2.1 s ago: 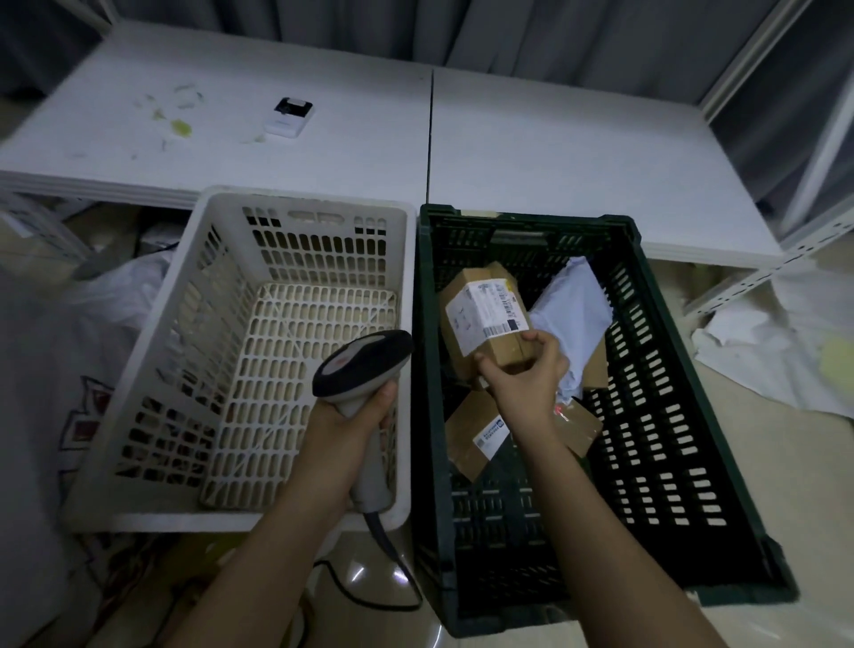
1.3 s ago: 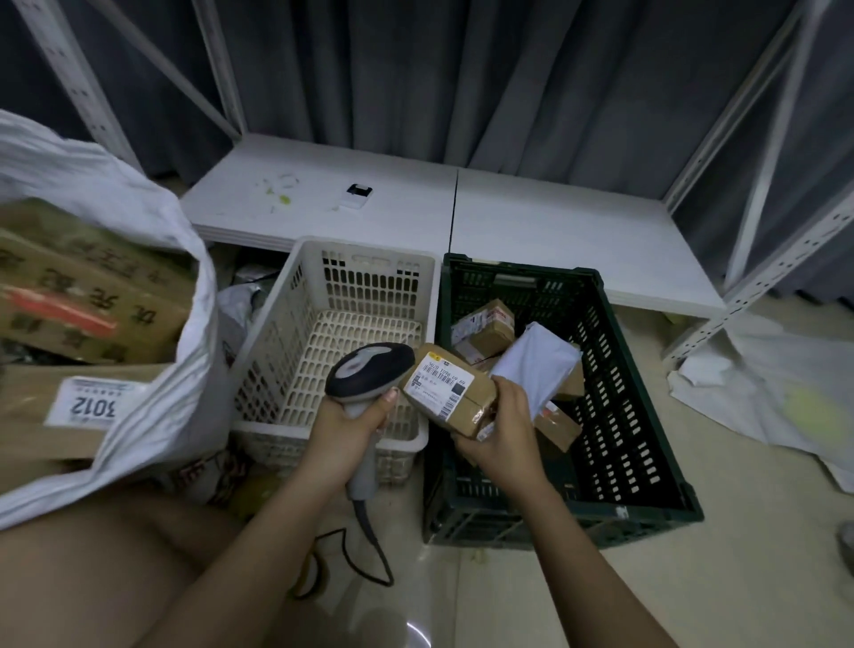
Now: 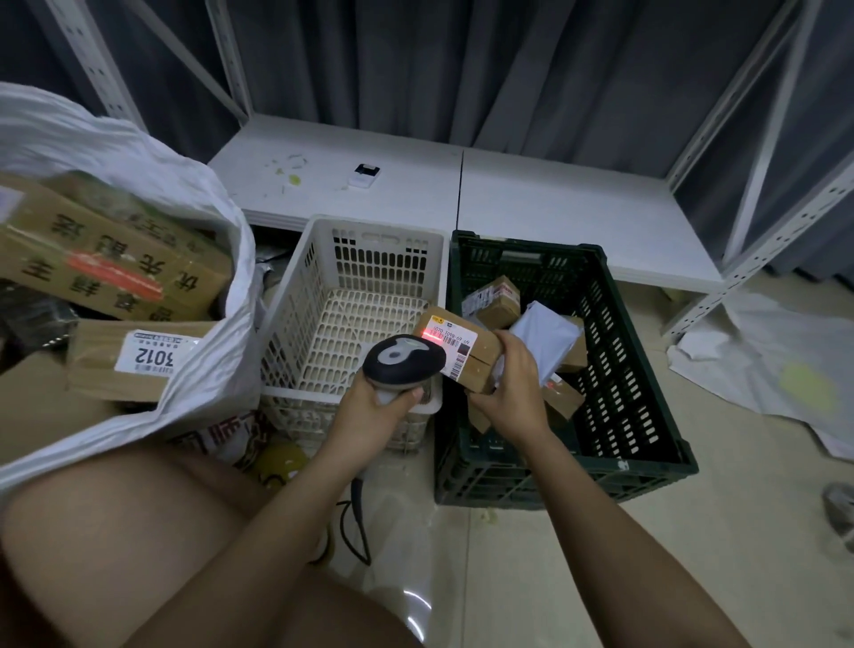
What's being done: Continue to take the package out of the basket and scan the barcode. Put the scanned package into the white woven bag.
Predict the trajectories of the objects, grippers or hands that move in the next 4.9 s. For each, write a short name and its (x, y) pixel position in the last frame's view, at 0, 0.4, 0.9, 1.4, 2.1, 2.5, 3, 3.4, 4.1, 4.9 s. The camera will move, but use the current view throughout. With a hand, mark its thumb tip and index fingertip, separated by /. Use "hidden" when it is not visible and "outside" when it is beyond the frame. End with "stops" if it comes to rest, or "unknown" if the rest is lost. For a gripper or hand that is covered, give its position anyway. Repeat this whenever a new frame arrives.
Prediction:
handheld barcode scanner: (400, 373) (257, 258) outside outside outside outside outside outside outside outside
small cardboard box with yellow-cornered label: (458, 347) (331, 201) outside outside outside outside outside outside hidden hidden
white woven bag: (120, 287) (120, 287) (120, 287) (120, 287) (120, 287) (37, 335) (50, 340) (56, 331) outside (7, 287)
left hand: (421, 386)/(395, 353) (300, 268)/(279, 240) outside outside outside outside outside outside outside outside
right hand: (466, 385)/(491, 336) (370, 276)/(409, 178) outside outside (98, 186)/(134, 143) (79, 181)/(38, 160) (80, 196)/(24, 179) (44, 164)/(58, 176) outside (10, 154)/(93, 122)

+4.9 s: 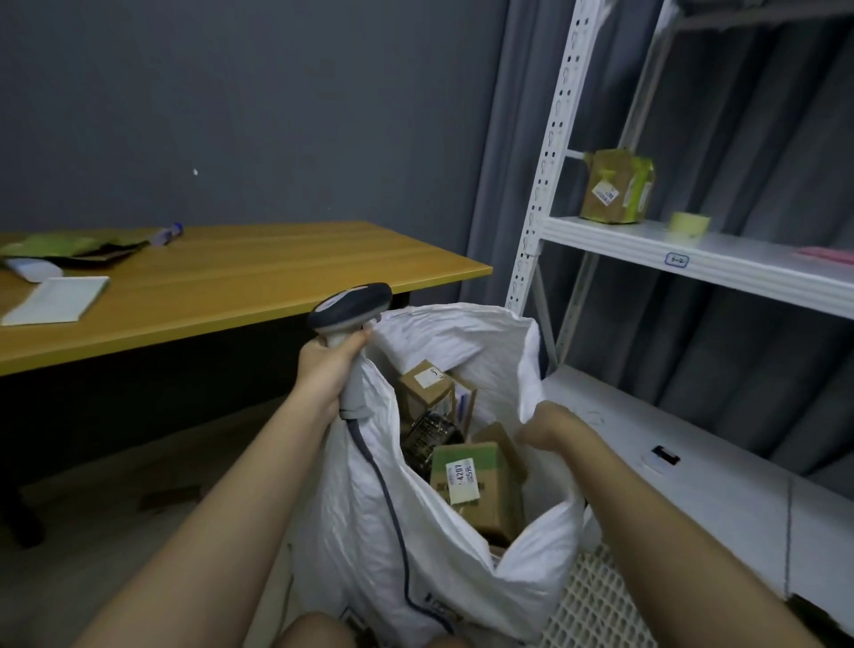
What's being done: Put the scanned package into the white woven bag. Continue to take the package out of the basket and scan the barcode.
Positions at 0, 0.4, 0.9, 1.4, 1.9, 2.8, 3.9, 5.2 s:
handheld barcode scanner: (347, 325) (346, 332) (332, 345) (370, 376) (592, 434) outside outside outside
white woven bag: (440, 481) (427, 472) (420, 469) (435, 468) (441, 467) (410, 450) stops
left hand: (370, 329)/(360, 330) (368, 336)/(357, 337) (357, 349)/(345, 350) (401, 384)/(380, 371) (624, 452)/(599, 433) outside outside outside
right hand: (509, 426)/(547, 413) (550, 357)/(565, 333) (470, 632)/(456, 548) (518, 414)/(492, 404) (613, 504)/(637, 442) outside outside outside

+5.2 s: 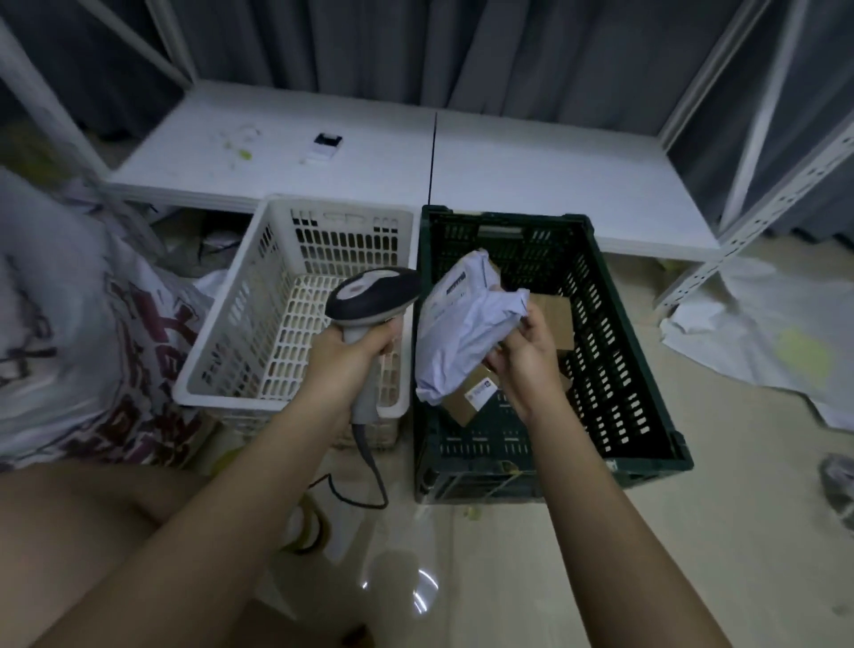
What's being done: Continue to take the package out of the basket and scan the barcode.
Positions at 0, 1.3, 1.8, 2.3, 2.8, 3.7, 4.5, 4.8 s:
handheld barcode scanner: (370, 313) (305, 294) (220, 261) (118, 189) (212, 209) hidden outside (347, 202)
pale gray plastic mailer: (464, 325) (399, 321) (306, 335) (306, 265) (352, 198) hidden hidden hidden
left hand: (395, 317)/(387, 311) (326, 303)/(304, 277) (263, 289)/(243, 272) (179, 217)/(170, 206) (249, 239)/(230, 214) unknown
right hand: (492, 317)/(494, 302) (402, 301)/(424, 240) (271, 277)/(285, 184) (371, 197)/(372, 191) (398, 119)/(407, 122) unknown

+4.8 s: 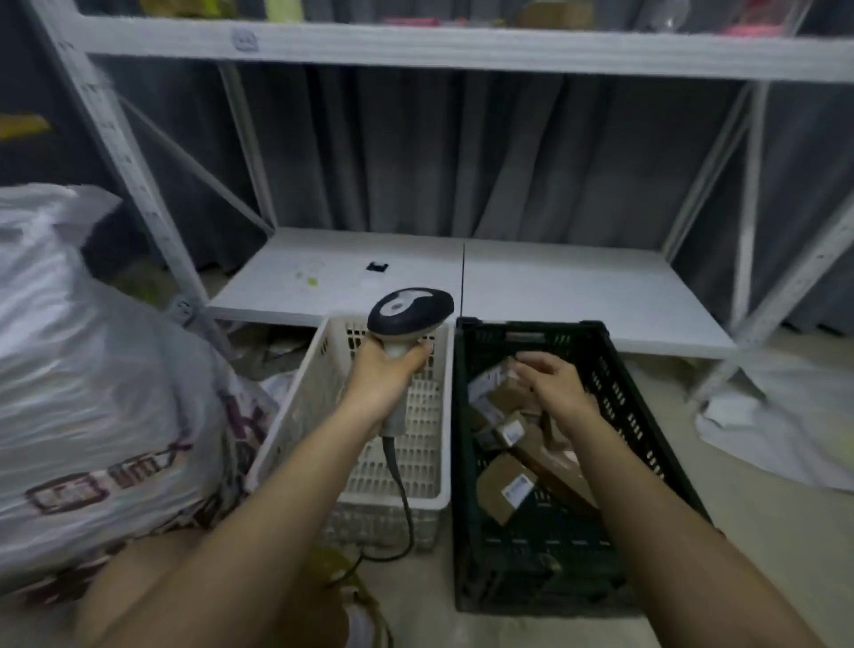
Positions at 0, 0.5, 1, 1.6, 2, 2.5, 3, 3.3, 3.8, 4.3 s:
handheld barcode scanner: (407, 329) (442, 396) (423, 412) (407, 377) (328, 334) (291, 316) (341, 351) (360, 381) (360, 382) (340, 373)
small taped box with large white label: (506, 433) (506, 433) (513, 425) (492, 363) (426, 350) (379, 363) (422, 313) (431, 311) (415, 306) (398, 296)
left hand: (427, 343)/(419, 327) (456, 406)/(453, 401) (436, 421)/(436, 416) (432, 381)/(413, 367) (364, 350)/(332, 323) (319, 333)/(285, 303) (366, 366)/(337, 333) (378, 402)/(357, 363) (382, 400)/(360, 364) (362, 393)/(339, 356)
right hand: (517, 370)/(514, 362) (505, 437)/(507, 440) (494, 428)/(520, 429) (536, 365)/(530, 350) (477, 353)/(483, 300) (434, 343)/(426, 340) (459, 315)/(471, 304) (472, 310)/(483, 296) (460, 305)/(470, 288) (445, 293)/(457, 275)

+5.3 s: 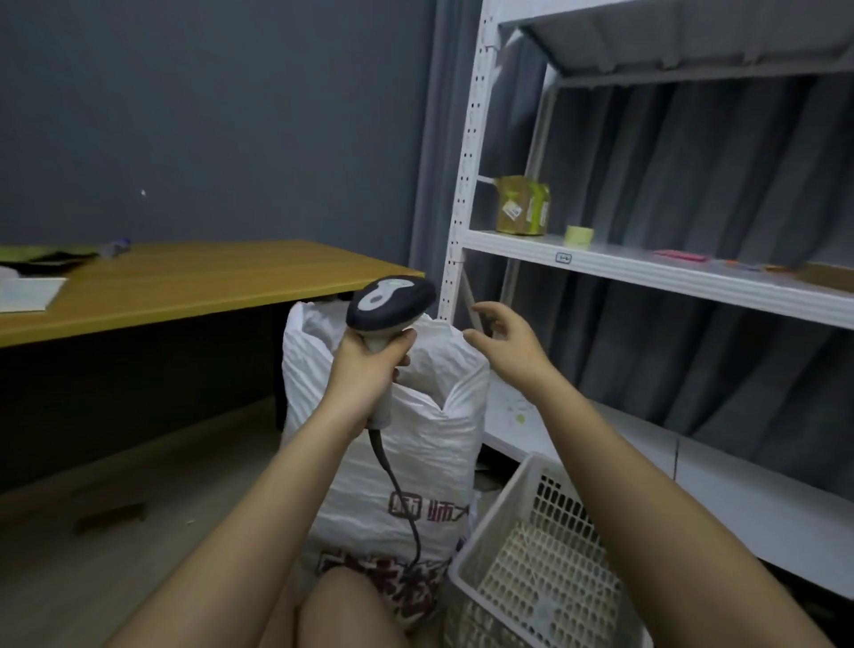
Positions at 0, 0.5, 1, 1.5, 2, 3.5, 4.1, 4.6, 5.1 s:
handheld barcode scanner: (387, 319) (651, 446) (711, 621) (646, 633) (639, 617) (656, 619) (649, 603) (543, 372) (355, 308)
flat cardboard box with wraparound label: outside outside outside outside outside (707, 618) (708, 598) (605, 370) (380, 375)
left hand: (409, 329)/(399, 323) (676, 468)/(657, 443) (726, 645)/(713, 619) outside (651, 636)/(654, 638) (667, 646)/(666, 623) (664, 626)/(650, 600) (564, 393)/(547, 378) (379, 318)/(371, 311)
right hand: (467, 327)/(472, 303) (717, 509)/(724, 492) outside outside outside outside/(748, 638) outside/(750, 616) (617, 408)/(636, 373) (433, 341)/(432, 302)

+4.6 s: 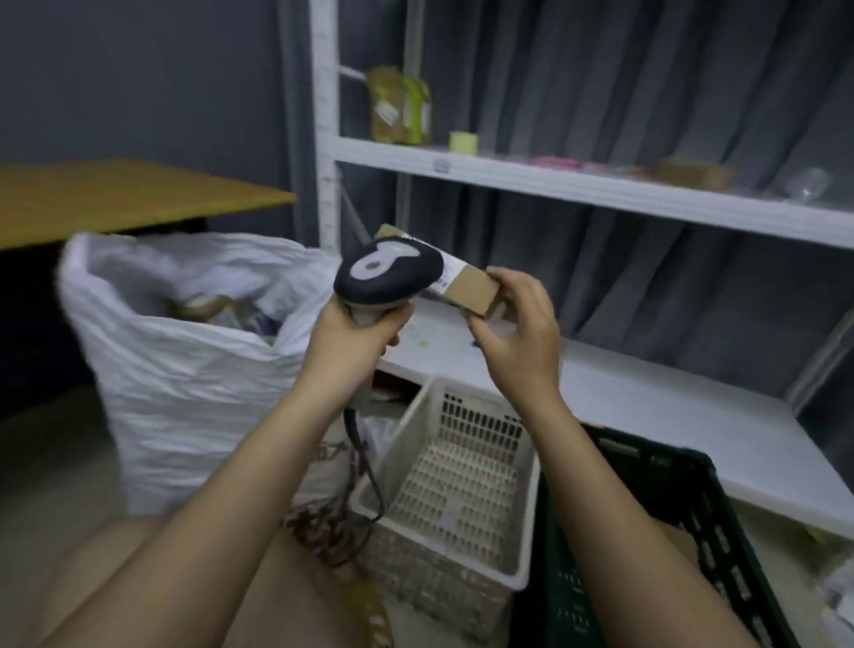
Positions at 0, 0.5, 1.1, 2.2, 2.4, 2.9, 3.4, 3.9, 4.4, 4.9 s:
handheld barcode scanner: (384, 285) (98, 218) (553, 386) (570, 476) (566, 473) (552, 469) (542, 473) (533, 492) (495, 496) (502, 502)
flat cardboard box with wraparound label: (443, 273) (160, 308) hidden hidden hidden hidden hidden hidden hidden hidden
squarish cardboard box with handwritten number: (678, 542) (678, 542) (678, 542) (655, 530) (648, 519) (637, 504) (592, 558) (575, 511) stops
long taped cardboard box: (628, 590) (628, 590) (628, 590) (628, 590) (628, 590) (628, 590) (628, 590) (628, 590) outside outside
left hand: (407, 305)/(391, 291) (138, 229)/(131, 223) (572, 407)/(561, 398) (581, 487)/(573, 473) (575, 485)/(572, 475) (563, 480)/(561, 477) (555, 484)/(551, 484) (546, 505)/(540, 504) (508, 507)/(502, 502) (516, 511)/(511, 509)
right hand: (471, 315)/(487, 275) (263, 263)/(260, 215) (622, 425)/(627, 409) (624, 553)/(669, 561) (615, 547)/(662, 561) (615, 515)/(660, 500) (572, 584)/(595, 561) (636, 626)/(632, 626) (564, 607)/(571, 598) (553, 637)/(578, 591)

